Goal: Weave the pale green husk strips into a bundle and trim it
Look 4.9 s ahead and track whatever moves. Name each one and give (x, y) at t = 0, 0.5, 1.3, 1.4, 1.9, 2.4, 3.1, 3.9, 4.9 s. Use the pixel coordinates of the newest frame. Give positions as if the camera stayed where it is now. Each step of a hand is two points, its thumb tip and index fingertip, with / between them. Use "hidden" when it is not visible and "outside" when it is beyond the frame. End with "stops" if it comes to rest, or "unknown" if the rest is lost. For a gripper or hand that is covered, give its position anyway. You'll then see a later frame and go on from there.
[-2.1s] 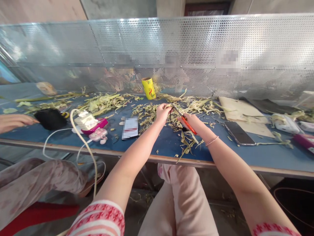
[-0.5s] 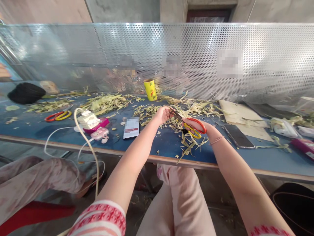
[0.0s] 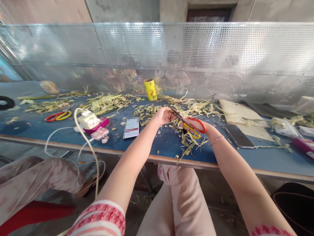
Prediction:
red and yellow handled scissors: (189, 123) (189, 123) (190, 121) (190, 121) (190, 122) (191, 122) (191, 122) (191, 121) (206, 123)
pale green husk strip bundle: (172, 111) (172, 109) (173, 107) (173, 107) (173, 108) (173, 108) (173, 108) (174, 110) (181, 110)
short black cord: (172, 117) (173, 117) (175, 115) (176, 115) (174, 116) (178, 115) (174, 115) hidden (169, 135)
left hand: (171, 110)/(175, 109) (167, 105)/(175, 107) (177, 113)/(178, 110) (178, 113)/(177, 111) (178, 113)/(176, 112) (178, 113)/(176, 112) (177, 112)/(173, 110) stops
right hand: (182, 117)/(183, 126) (183, 115)/(183, 125) (188, 109)/(181, 122) (188, 110)/(181, 123) (187, 110)/(181, 125) (187, 112)/(183, 123) (187, 111)/(184, 122) (188, 112)/(184, 122) (190, 117)/(191, 115)

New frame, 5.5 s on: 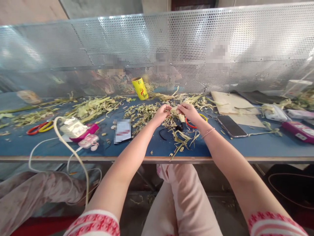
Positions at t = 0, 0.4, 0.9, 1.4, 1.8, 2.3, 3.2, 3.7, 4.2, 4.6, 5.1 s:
pale green husk strip bundle: (175, 113) (177, 114) (170, 110) (167, 111) (170, 115) (172, 115) (173, 114) (170, 112) (171, 112) (170, 112) (168, 113)
left hand: (172, 114)/(172, 109) (178, 112)/(176, 115) (169, 106)/(171, 109) (163, 100)/(169, 106) (169, 106)/(170, 107) (170, 110)/(171, 108) (173, 106)/(172, 109) (168, 102)/(168, 107) (166, 103)/(169, 107) (170, 103)/(174, 107) (165, 102)/(170, 106)
right hand: (177, 106)/(178, 111) (177, 107)/(178, 111) (172, 114)/(175, 114) (171, 114)/(172, 116) (172, 115)/(169, 114) (171, 112)/(173, 114) (175, 107)/(173, 106) (174, 108)/(177, 111) (178, 110)/(178, 110) (168, 116)/(171, 119) (168, 121)/(169, 126)

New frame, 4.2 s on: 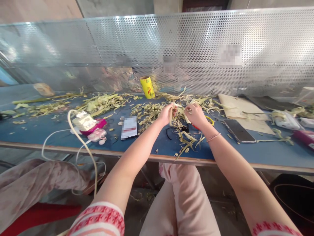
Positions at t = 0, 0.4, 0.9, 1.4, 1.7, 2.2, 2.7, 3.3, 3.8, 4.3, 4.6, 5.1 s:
left hand: (173, 103)/(176, 107) (177, 103)/(181, 107) (172, 102)/(177, 106) (182, 111)/(183, 114) (182, 116)/(185, 116) (179, 104)/(180, 111) (183, 109)/(181, 114) (185, 108)/(183, 112) (182, 110)/(181, 111) (180, 107)/(179, 110) (181, 102)/(182, 111) (177, 100)/(180, 108)
right hand: (185, 111)/(185, 111) (174, 116)/(177, 119) (174, 121)/(175, 126) (177, 112)/(176, 103) (177, 115)/(172, 107) (179, 113)/(178, 112) (183, 106)/(182, 100) (184, 107)/(181, 109) (179, 115)/(171, 114) (177, 114)/(171, 115) (182, 116)/(175, 121) (180, 117)/(175, 113)

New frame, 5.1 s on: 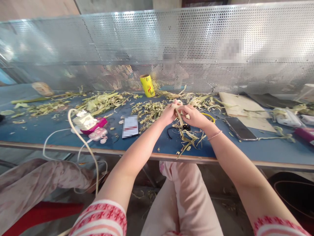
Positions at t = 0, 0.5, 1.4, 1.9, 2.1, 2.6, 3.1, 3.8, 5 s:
left hand: (179, 98)/(181, 106) (179, 98)/(181, 106) (178, 96)/(179, 107) (188, 109)/(184, 110) (188, 108)/(184, 111) (185, 108)/(182, 109) (182, 110)/(179, 110) unknown
right hand: (181, 116)/(176, 112) (176, 117)/(173, 113) (180, 106)/(182, 112) (182, 103)/(185, 108) (182, 103)/(185, 108) (183, 106)/(184, 113) (185, 107)/(189, 111) (190, 112)/(181, 109) (188, 102)/(183, 105)

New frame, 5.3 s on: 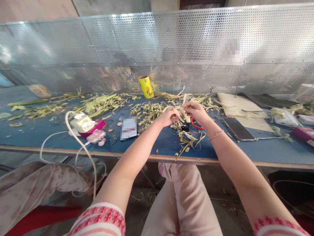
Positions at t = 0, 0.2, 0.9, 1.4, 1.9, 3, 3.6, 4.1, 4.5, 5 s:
left hand: (182, 112)/(178, 113) (182, 112)/(177, 113) (182, 115)/(178, 115) (181, 113)/(176, 115) (185, 119)/(181, 118) (186, 113)/(180, 117) (182, 106)/(180, 112) (181, 107)/(180, 112) stops

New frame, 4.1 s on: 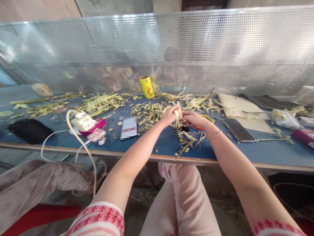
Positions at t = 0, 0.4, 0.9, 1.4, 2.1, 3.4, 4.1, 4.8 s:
left hand: (181, 107)/(180, 112) (179, 108)/(178, 112) (179, 107)/(177, 112) (180, 108)/(178, 112) (180, 110)/(179, 110) (178, 110)/(177, 108) (181, 107)/(180, 108) (174, 102)/(175, 106)
right hand: (183, 120)/(181, 119) (183, 111)/(184, 112) (185, 107)/(187, 110) (189, 102)/(190, 93) (183, 108)/(183, 111) (181, 109)/(182, 110) (182, 107)/(185, 108) (180, 107)/(182, 105)

